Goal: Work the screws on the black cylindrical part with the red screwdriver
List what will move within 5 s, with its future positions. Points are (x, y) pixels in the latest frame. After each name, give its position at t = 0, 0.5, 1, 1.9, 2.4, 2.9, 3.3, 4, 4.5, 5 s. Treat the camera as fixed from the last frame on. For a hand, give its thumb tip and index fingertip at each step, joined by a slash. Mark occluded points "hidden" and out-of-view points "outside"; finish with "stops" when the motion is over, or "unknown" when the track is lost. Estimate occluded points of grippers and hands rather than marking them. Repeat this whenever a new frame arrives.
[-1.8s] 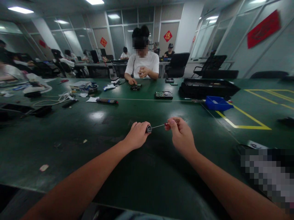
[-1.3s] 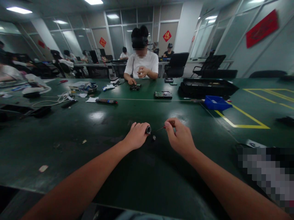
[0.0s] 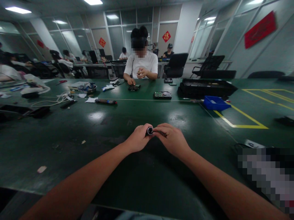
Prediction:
small round metal insert: (153, 132) (152, 133) (152, 133) (147, 128) stops
right hand: (156, 132)/(151, 131) (155, 133)/(151, 133) (157, 131)/(158, 125) (167, 121)/(165, 119) (161, 126)/(168, 132) (163, 127)/(160, 126) (171, 118)/(167, 122) (163, 125)/(166, 130) (159, 127)/(168, 134) (161, 133)/(158, 130)

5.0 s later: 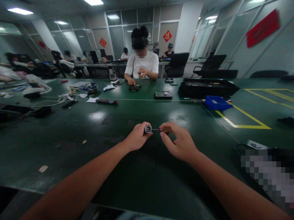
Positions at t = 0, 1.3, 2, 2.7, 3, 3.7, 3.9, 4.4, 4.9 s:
right hand: (162, 133)/(159, 130) (167, 124)/(165, 124) (162, 131)/(161, 127) (168, 123)/(166, 123) (171, 118)/(168, 123) (164, 125)/(167, 131) (161, 127)/(172, 137) (162, 131)/(161, 128) (167, 126)/(164, 126)

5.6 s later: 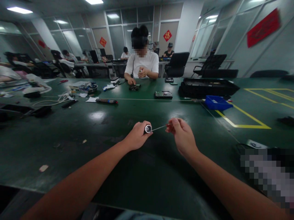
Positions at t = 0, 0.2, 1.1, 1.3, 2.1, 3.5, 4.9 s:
black cylindrical part: (147, 129) (147, 129) (146, 129) (147, 129) (147, 129) (145, 128) (153, 136)
red screwdriver: (167, 125) (165, 124) (163, 130) (163, 128) (168, 123) hidden (162, 131)
small round metal insert: (148, 129) (148, 128) (148, 129) (148, 129) (149, 129) hidden (155, 136)
left hand: (151, 132)/(151, 129) (151, 132)/(151, 129) (152, 133)/(150, 130) (151, 133)/(151, 130) (152, 133)/(151, 130) (146, 132)/(148, 126) (153, 140)/(158, 135)
right hand: (173, 118)/(168, 121) (170, 120)/(166, 122) (163, 130)/(159, 130) (166, 126)/(164, 122) (174, 118)/(170, 120) (164, 142)/(162, 142) (156, 136)/(157, 130)

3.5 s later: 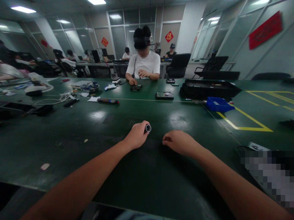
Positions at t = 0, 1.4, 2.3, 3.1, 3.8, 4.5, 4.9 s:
black cylindrical part: (147, 128) (155, 137) (148, 129) stops
red screwdriver: hidden (163, 132) (168, 125) (166, 127) (166, 131) (172, 124) (169, 126)
small round metal insert: hidden (158, 137) (152, 129) stops
left hand: (148, 132)/(150, 127) (155, 141)/(159, 136) (154, 133)/(154, 129) (155, 133)/(154, 130) stops
right hand: (165, 142)/(164, 143) (158, 136)/(159, 131) (171, 123)/(168, 123) (168, 126)/(165, 125) (163, 133)/(161, 128) (178, 117)/(173, 120) (174, 121)/(171, 122)

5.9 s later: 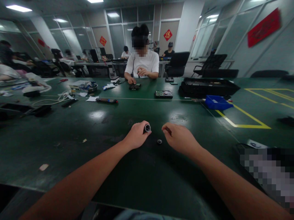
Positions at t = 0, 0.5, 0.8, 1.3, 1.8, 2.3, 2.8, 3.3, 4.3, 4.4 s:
black cylindrical part: (146, 128) (147, 129) (149, 131) (151, 135) (153, 137) (148, 129) (145, 126) (145, 127) stops
red screwdriver: hidden hidden hidden hidden (162, 133) (162, 130) (162, 126) stops
small round metal insert: (159, 142) (161, 142) (155, 134) (154, 135) (152, 132) (150, 129) (146, 125) (146, 126) stops
left hand: (150, 132)/(150, 129) (151, 132)/(150, 129) (153, 134)/(152, 132) (156, 139)/(158, 136) (155, 141)/(159, 136) (154, 133)/(153, 130) (150, 129)/(149, 125) (150, 129)/(149, 126) (151, 131)/(151, 128) (152, 131)/(151, 128)
right hand: (164, 131)/(162, 132) (161, 144)/(160, 143) (158, 136)/(153, 136) (156, 136)/(153, 137) (157, 136)/(159, 133) (164, 126)/(160, 123) (166, 123)/(164, 121) stops

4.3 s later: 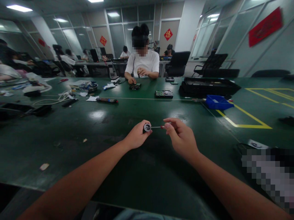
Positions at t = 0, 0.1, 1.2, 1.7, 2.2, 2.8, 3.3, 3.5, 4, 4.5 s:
black cylindrical part: (146, 128) (146, 128) (149, 131) (149, 132) (146, 126) (147, 127) (149, 130) (150, 133) (152, 135) (146, 127)
small round metal insert: (147, 127) (147, 127) (151, 131) (156, 139) (156, 139) (155, 143) (154, 134) (153, 133) (150, 130) (148, 127)
left hand: (151, 131)/(151, 128) (152, 131)/(151, 128) (152, 135)/(153, 131) (150, 135)/(151, 133) (150, 129)/(149, 125) (151, 130)/(151, 127) (153, 134)/(153, 130) (156, 136)/(156, 133) (156, 139)/(158, 135) (152, 130)/(151, 126)
right hand: (166, 124)/(163, 122) (167, 123)/(164, 121) (163, 129)/(162, 127) (164, 127)/(163, 127) (164, 130)/(161, 130) (155, 145)/(153, 145) (156, 135)/(154, 135) (157, 134)/(154, 134) (157, 134)/(159, 130) (161, 127)/(160, 128)

